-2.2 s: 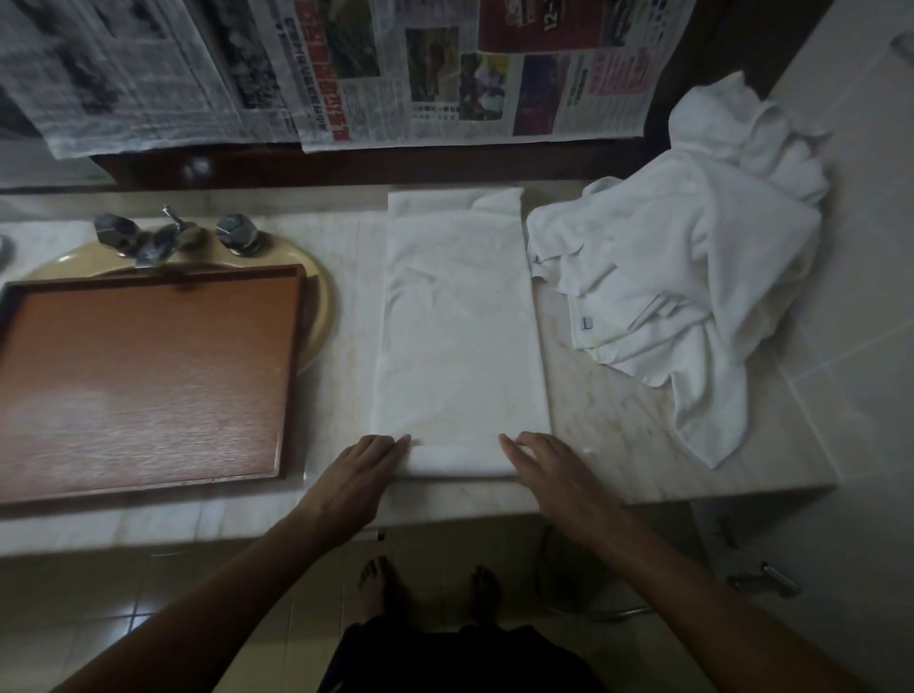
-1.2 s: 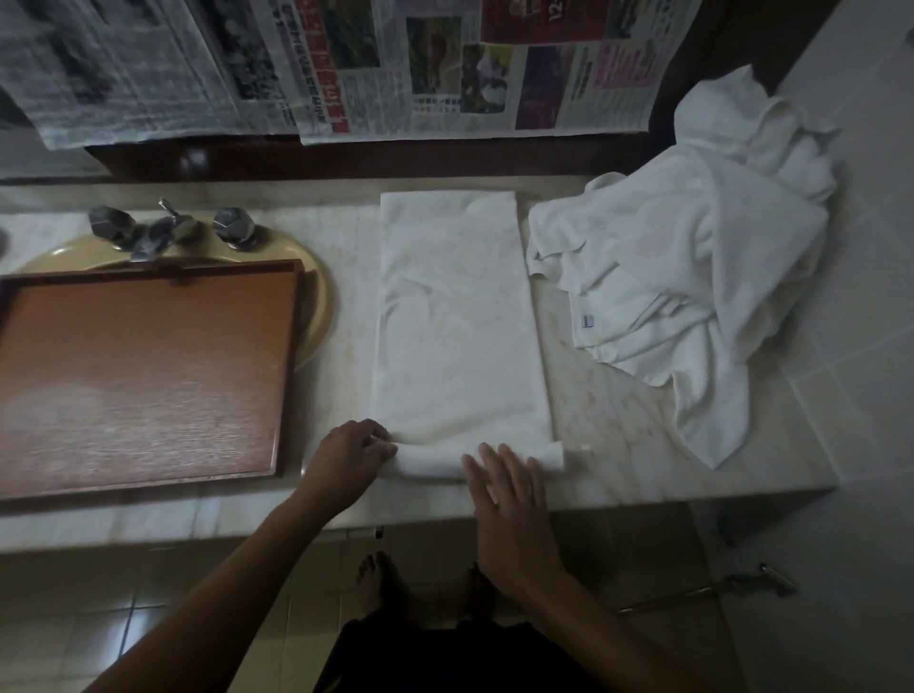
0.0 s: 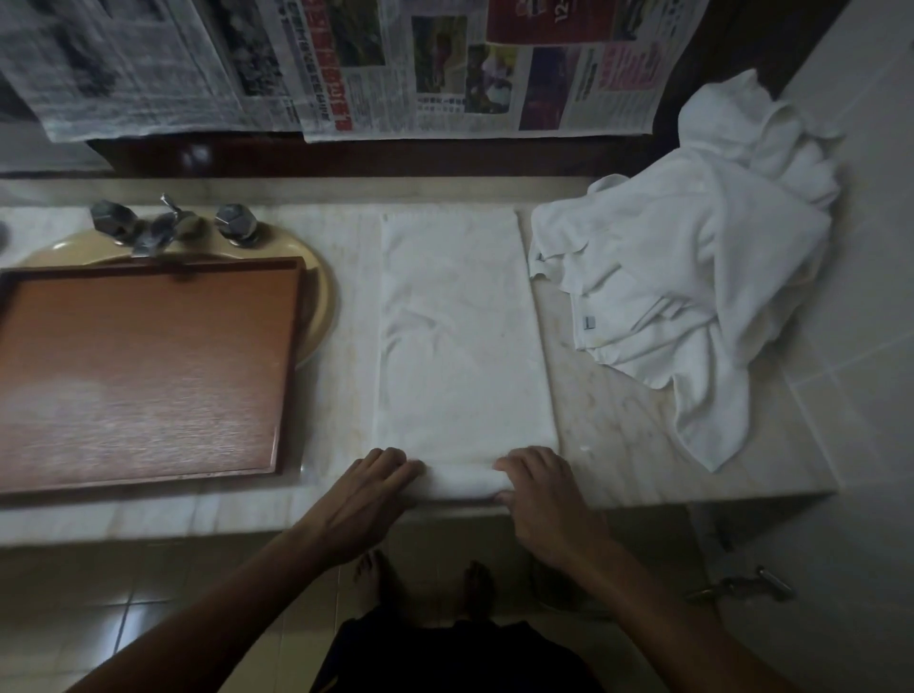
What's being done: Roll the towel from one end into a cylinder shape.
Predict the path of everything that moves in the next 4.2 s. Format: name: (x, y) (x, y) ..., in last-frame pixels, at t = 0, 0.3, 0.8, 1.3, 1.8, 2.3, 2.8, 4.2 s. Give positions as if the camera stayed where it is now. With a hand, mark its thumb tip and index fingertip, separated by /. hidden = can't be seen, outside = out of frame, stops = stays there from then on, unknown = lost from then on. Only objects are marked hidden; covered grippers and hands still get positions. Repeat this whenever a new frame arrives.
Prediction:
left hand: (414, 500)/(422, 474) (422, 484)/(425, 458) (422, 498)/(448, 432) (415, 508)/(414, 456) (407, 480)/(407, 464) (441, 506)/(442, 450) (413, 498)/(419, 458) (418, 479)/(421, 413)
right hand: (503, 496)/(499, 470) (492, 518)/(472, 464) (473, 480)/(475, 423) (493, 508)/(486, 459) (488, 467)/(484, 453) (495, 491)/(479, 437) (483, 490)/(478, 440) (496, 464)/(474, 404)

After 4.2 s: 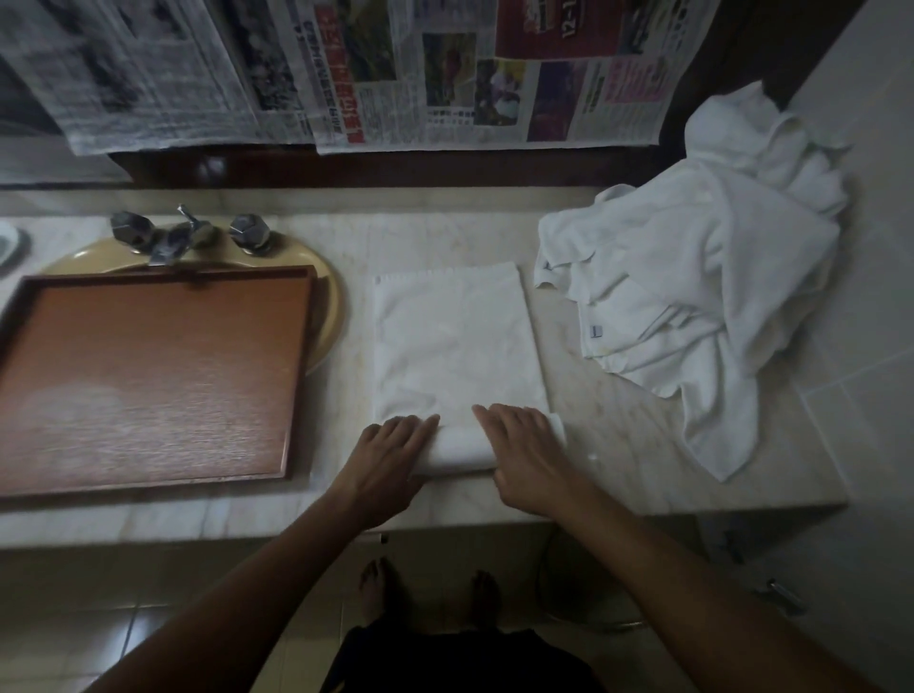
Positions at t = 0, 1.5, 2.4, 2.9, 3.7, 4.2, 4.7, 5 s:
white hand towel: (457, 380) (466, 399) (466, 393) (463, 401) (467, 432) (470, 430) (470, 418) (460, 408)
left hand: (425, 485)/(429, 420) (409, 456)/(404, 430) (427, 447)/(419, 413) (409, 461)/(419, 405) (425, 462)/(413, 455) (400, 395)/(387, 395) (431, 402)/(420, 383) (446, 494)/(440, 435)
right hand: (503, 471)/(481, 411) (461, 480)/(472, 440) (491, 477)/(468, 409) (500, 456)/(496, 400) (463, 510)/(464, 454) (457, 491)/(460, 449) (455, 475)/(455, 433) (459, 429)/(462, 409)

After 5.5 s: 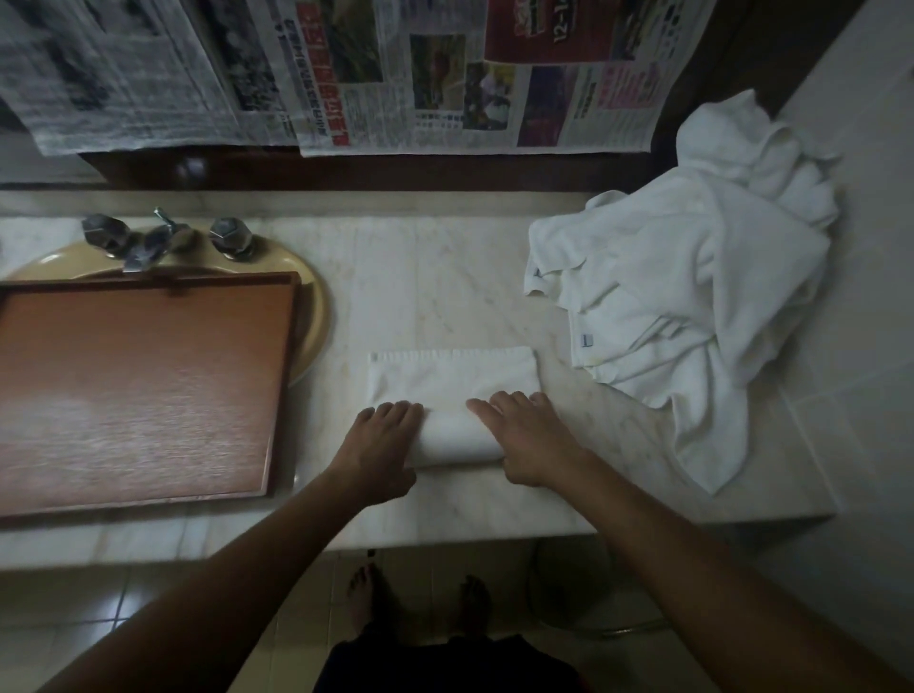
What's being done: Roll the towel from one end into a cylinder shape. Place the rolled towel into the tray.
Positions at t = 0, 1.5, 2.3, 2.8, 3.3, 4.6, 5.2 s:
white hand towel: (453, 424) (455, 448) (463, 463) (465, 449) (478, 469) (238, 396) (249, 391)
left hand: (411, 478)/(419, 414) (432, 487)/(440, 423) (432, 443)/(419, 431) (414, 456)/(420, 471) (417, 449)/(404, 438) (177, 452)/(183, 470) (224, 414)/(214, 371)
right hand: (511, 458)/(476, 399) (475, 485)/(460, 423) (471, 504)/(473, 422) (477, 479)/(469, 427) (528, 467)/(553, 421) (178, 313)/(245, 297) (277, 382)/(293, 382)

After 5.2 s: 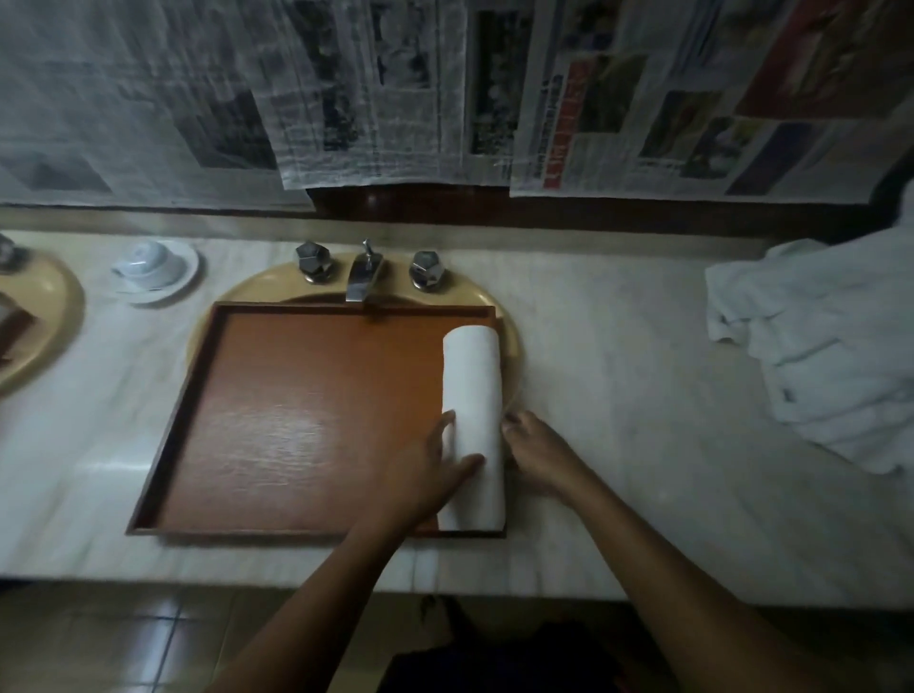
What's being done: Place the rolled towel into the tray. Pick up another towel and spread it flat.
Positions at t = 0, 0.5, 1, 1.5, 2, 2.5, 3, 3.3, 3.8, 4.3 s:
white hand towel: (471, 426) (474, 426) (475, 423) (474, 425) (472, 403) stops
white hand towel: (861, 314) (861, 314) (861, 314) (861, 314) (861, 314) (861, 314) (789, 322) (807, 334) (686, 374) (597, 503)
left hand: (479, 452)/(451, 406) (470, 456)/(450, 410) (502, 490)/(449, 450) (482, 469)/(460, 468) (468, 395)/(464, 375) (705, 334)/(722, 328) (908, 339)/outside (907, 342)/outside outside (726, 549)/(752, 563)
right hand: (505, 420)/(505, 419) (501, 418)/(506, 412) (436, 340)/(473, 327) (444, 325)/(487, 327) (595, 386)/(597, 381) (869, 381)/(873, 365) outside outside outside outside

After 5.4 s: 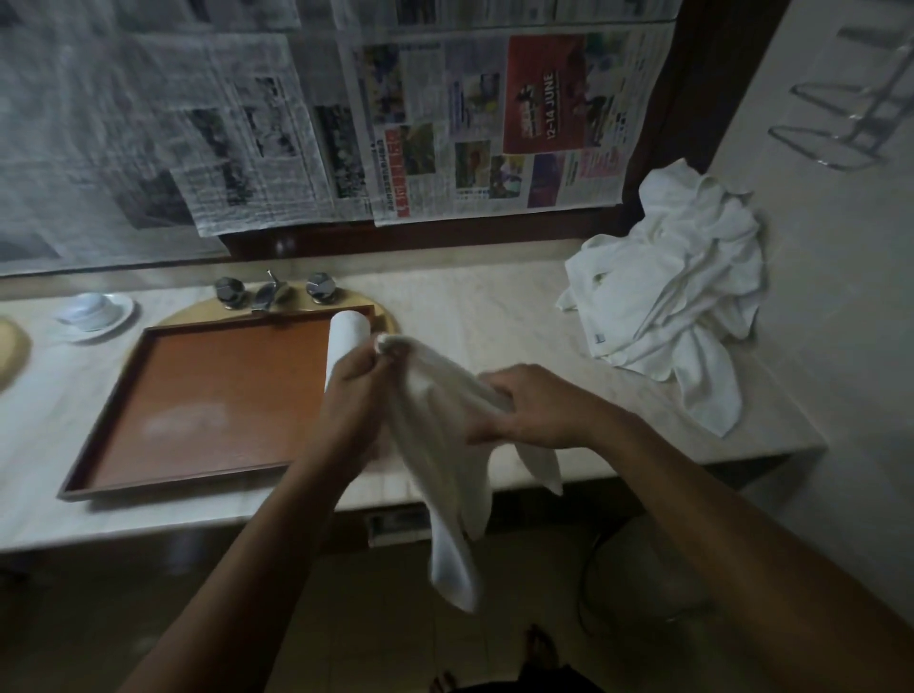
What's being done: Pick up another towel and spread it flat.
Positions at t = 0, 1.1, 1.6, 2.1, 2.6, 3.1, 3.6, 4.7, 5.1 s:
white hand towel: (446, 443) (467, 476) (477, 473) (509, 495) (466, 498) (477, 561) (510, 523) (499, 401) (499, 407)
left hand: (396, 340)/(419, 356) (359, 427)/(371, 439) (376, 411)/(381, 421) (520, 500)/(496, 462) (483, 394)/(486, 410) (391, 515)/(403, 523) (411, 459)/(413, 463) (416, 244)/(410, 244) (414, 272)/(406, 268)
right hand: (461, 432)/(477, 418) (582, 401)/(580, 406) (596, 394)/(590, 397) (510, 427)/(498, 426) (491, 483)/(482, 460) (567, 548)/(579, 547) (612, 452)/(613, 458) (547, 234)/(553, 251) (534, 264)/(548, 267)

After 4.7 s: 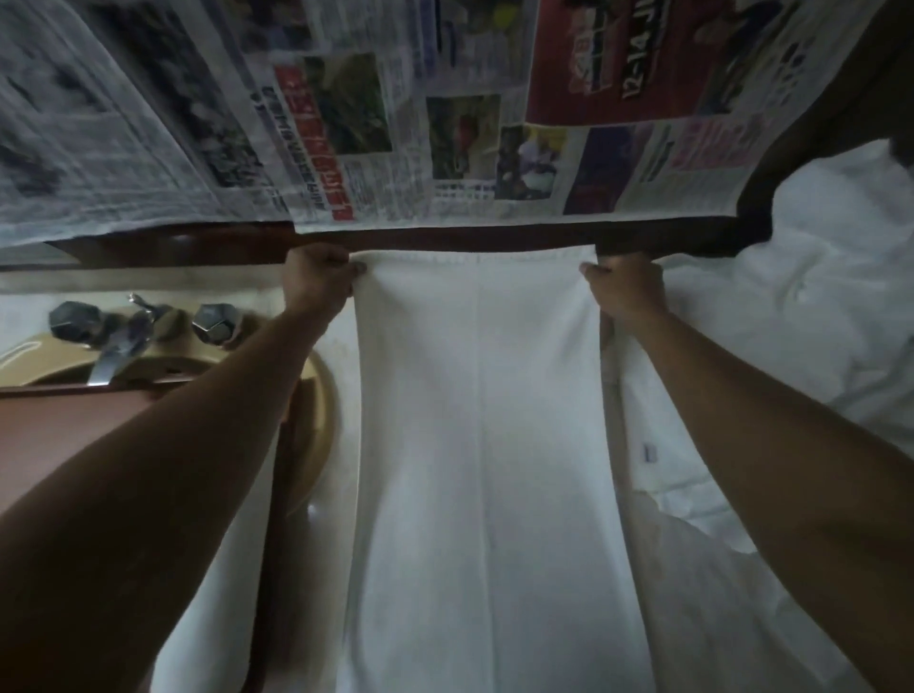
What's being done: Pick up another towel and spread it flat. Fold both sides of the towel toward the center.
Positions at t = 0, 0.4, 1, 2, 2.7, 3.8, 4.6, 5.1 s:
white hand towel: (486, 479) (483, 453) (481, 447) (486, 497) (485, 521) (475, 502) (490, 501) (467, 523)
left hand: (364, 269)/(354, 269) (373, 292)/(362, 282) (394, 320)/(382, 292) (402, 574)/(383, 523) (448, 679)/(428, 609) (599, 542)/(581, 502) (614, 489)/(597, 484) (522, 475)/(524, 496)
right hand: (586, 261)/(593, 285) (560, 287)/(582, 291) (542, 311)/(558, 289) (570, 530)/(580, 484) (526, 644)/(530, 579) (591, 375)/(588, 354) (582, 283)/(576, 284) (485, 273)/(485, 269)

